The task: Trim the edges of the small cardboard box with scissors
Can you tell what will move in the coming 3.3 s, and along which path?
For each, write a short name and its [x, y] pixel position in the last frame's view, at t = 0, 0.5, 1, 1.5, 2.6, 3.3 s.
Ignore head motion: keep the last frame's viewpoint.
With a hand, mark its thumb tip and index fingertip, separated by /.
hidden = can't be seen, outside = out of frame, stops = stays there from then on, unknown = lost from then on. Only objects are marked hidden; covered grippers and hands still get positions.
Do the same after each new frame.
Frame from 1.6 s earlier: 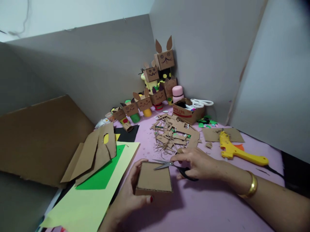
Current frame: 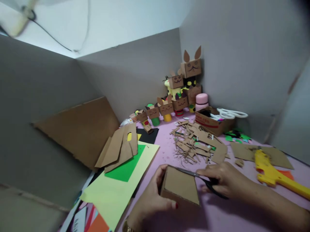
small cardboard box: [179, 188] [183, 187] [184, 187] [187, 190] [189, 192] [190, 192]
left hand: [179, 210]/[175, 170] [181, 211]/[178, 171] [181, 209]/[178, 171] [186, 215]/[182, 173] [189, 216]/[182, 174] [190, 217]/[183, 175]
right hand: [202, 188]/[197, 182] [201, 187]/[195, 179] [202, 187]/[199, 182] [208, 185]/[201, 185] [210, 185]/[201, 184] [211, 187]/[202, 187]

